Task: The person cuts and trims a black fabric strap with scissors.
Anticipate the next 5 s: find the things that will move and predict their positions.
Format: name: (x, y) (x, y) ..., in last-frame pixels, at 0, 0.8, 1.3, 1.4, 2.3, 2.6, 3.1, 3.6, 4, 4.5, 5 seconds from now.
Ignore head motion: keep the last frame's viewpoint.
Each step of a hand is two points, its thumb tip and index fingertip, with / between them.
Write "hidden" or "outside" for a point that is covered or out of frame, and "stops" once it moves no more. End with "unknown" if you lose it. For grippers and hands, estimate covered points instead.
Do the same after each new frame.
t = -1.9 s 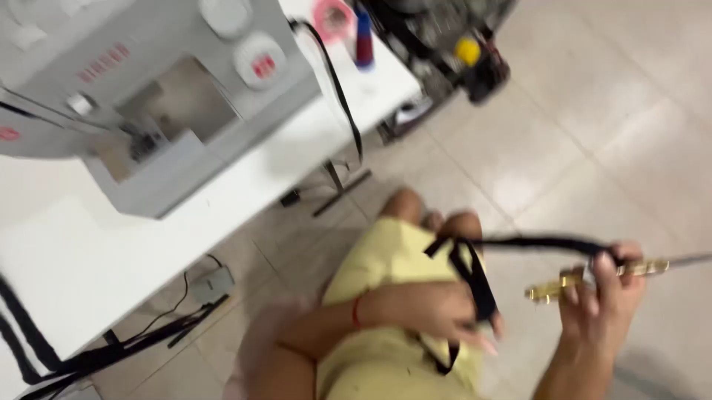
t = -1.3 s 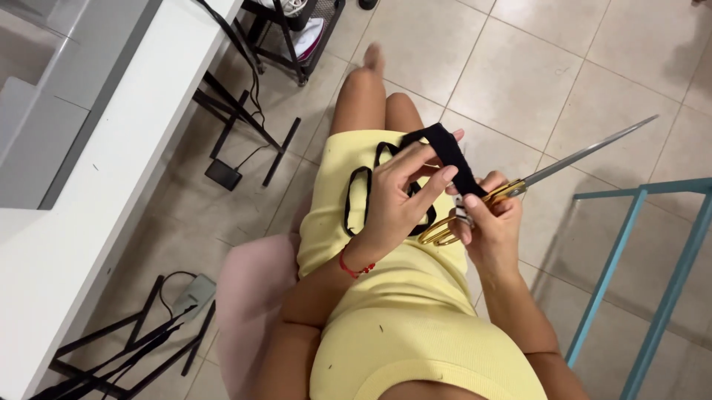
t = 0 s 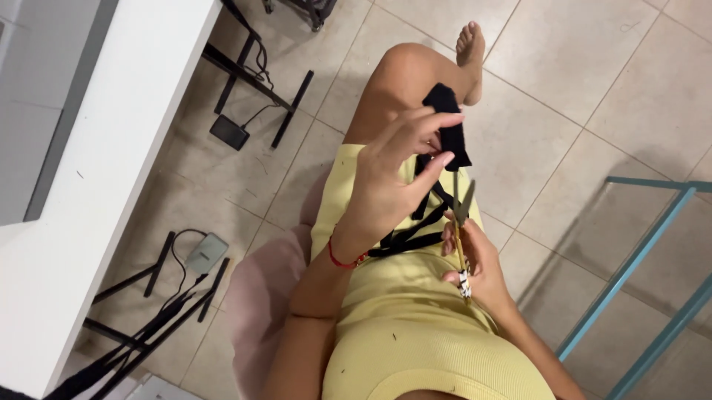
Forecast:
gold-handled scissors: (459, 222) (456, 205) (455, 212) (454, 214) (460, 215) (454, 223) (460, 217) (457, 224) (460, 221) (455, 225) (454, 225)
black fabric strap: (451, 139) (452, 146) (456, 151) (457, 152) (460, 159) (449, 151) (456, 160) (460, 168) (459, 171) (442, 157) (448, 169)
left hand: (452, 151)/(454, 112) (444, 159)/(460, 113) (451, 164)/(460, 118) (453, 164)/(464, 118) (462, 174)/(464, 129) (444, 163)/(453, 121) (448, 176)/(461, 131) (456, 183)/(467, 141) (454, 189)/(470, 144) (449, 171)/(439, 129) (441, 178)/(458, 144)
right hand: (438, 280)/(446, 212) (447, 253)/(437, 223) (439, 248)/(439, 234) (438, 249)/(438, 238) (444, 253)/(441, 233) (443, 260)/(438, 239) (455, 261)/(441, 230) (446, 263)/(440, 242) (452, 261)/(442, 235) (442, 265)/(439, 245) (454, 273)/(439, 248)

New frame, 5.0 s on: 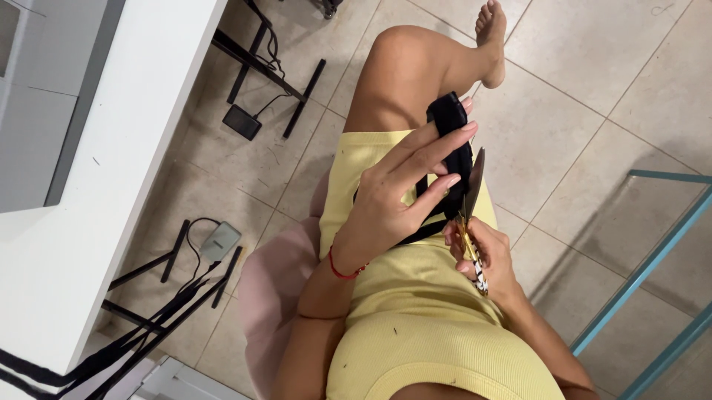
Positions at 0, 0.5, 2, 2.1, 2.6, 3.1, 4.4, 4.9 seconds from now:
black fabric strap: (458, 161) (460, 163) (438, 156) (440, 159) (439, 164) (438, 163) (446, 164) (428, 156)
left hand: (451, 170)/(469, 135) (453, 169)/(471, 133) (431, 162)/(442, 132) (434, 170)/(444, 134) (432, 177)/(443, 138) (434, 179)/(440, 136) (445, 188)/(448, 134) (428, 166)/(424, 133)
right hand: (462, 267)/(448, 242) (461, 264)/(450, 233) (453, 269)/(446, 249) (455, 270)/(445, 243) (449, 267)/(444, 241) (456, 273)/(441, 242) (451, 263)/(446, 240) (446, 269)/(444, 252)

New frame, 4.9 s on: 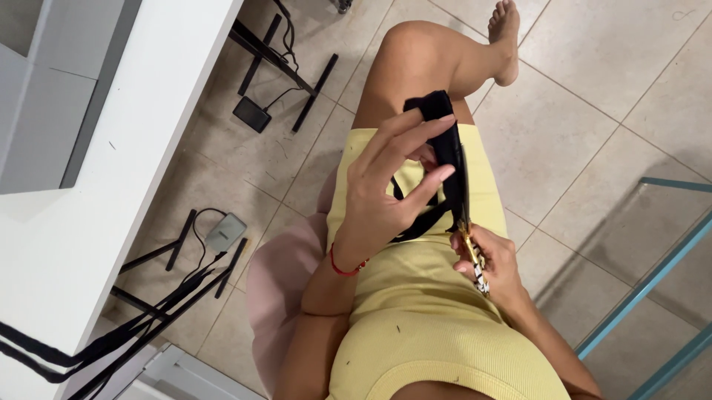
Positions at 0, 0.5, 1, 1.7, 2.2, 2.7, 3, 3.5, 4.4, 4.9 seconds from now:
gold-handled scissors: (465, 224) (463, 221) (465, 221) (467, 222) (469, 224) (468, 225) (469, 222) (454, 226) (453, 157) (456, 160)
black fabric strap: (447, 151) (455, 156) (462, 163) (460, 160) (467, 163) (470, 171) (468, 172) (421, 160) (423, 74) (422, 68)
left hand: (447, 162)/(445, 127) (450, 171)/(455, 135) (454, 178)/(466, 142) (463, 182)/(460, 132) (457, 177)/(470, 139) (463, 181)/(480, 141) (463, 186)/(481, 144) (415, 148)/(404, 119) (420, 79)/(410, 23) (423, 80)/(419, 33)
right hand: (456, 267)/(454, 251) (460, 266)/(447, 241) (463, 269)/(449, 247) (456, 263)/(457, 247) (468, 271)/(452, 242) (466, 272)/(454, 248) (466, 266)/(453, 244) (449, 268)/(446, 256) (453, 187)/(459, 195) (450, 189)/(463, 195)

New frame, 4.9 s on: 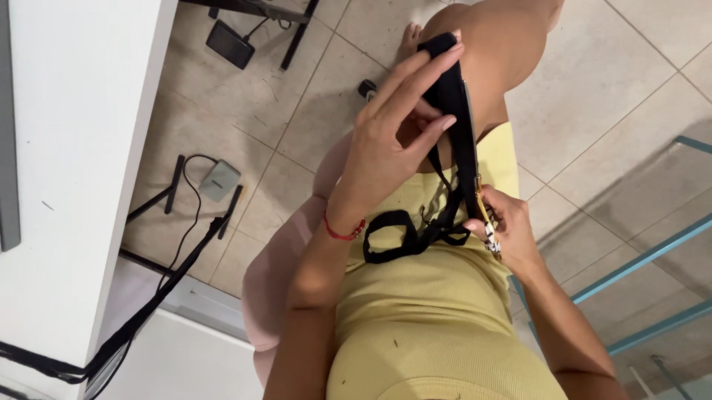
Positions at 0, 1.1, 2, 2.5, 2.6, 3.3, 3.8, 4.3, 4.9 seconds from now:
gold-handled scissors: (477, 180) (478, 178) (470, 191) (473, 195) (473, 198) (473, 187) (471, 192) stops
black fabric strap: (454, 107) (458, 119) (440, 111) (452, 131) (454, 129) (455, 122) (453, 123) (454, 126) (453, 131)
left hand: (452, 114)/(456, 63) (461, 138)/(461, 64) (382, 10)/outside (452, 152)/(444, 121) (447, 136)/(443, 107) (446, 129)/(439, 84) (445, 131)/(437, 91) (448, 139)/(443, 101) (451, 146)/(447, 110)
right hand: (466, 223)/(479, 218) (475, 223)/(476, 212) (463, 234)/(471, 232) (462, 236)/(468, 230) (460, 237)/(465, 229) (474, 230)/(469, 221) (467, 233)/(467, 229) (463, 229)/(461, 225) (458, 229)/(461, 226)

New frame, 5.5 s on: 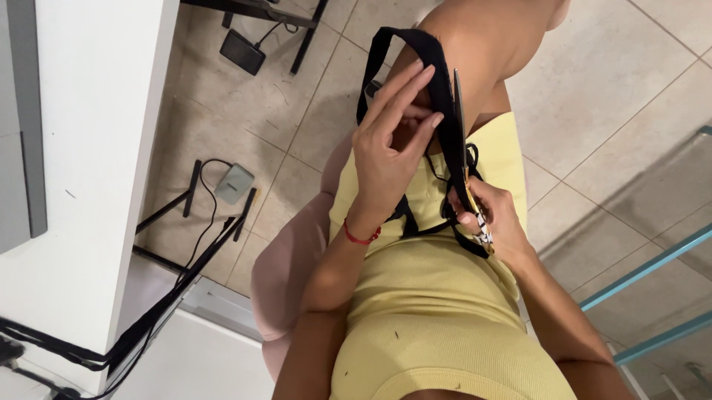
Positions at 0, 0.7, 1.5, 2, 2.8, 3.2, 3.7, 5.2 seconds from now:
left hand: (439, 114)/(428, 75) (440, 117)/(430, 80) (444, 123)/(440, 92) (444, 121)/(435, 83) (441, 126)/(434, 90) (441, 116)/(433, 77) (443, 126)/(435, 89) (442, 120)/(431, 82)

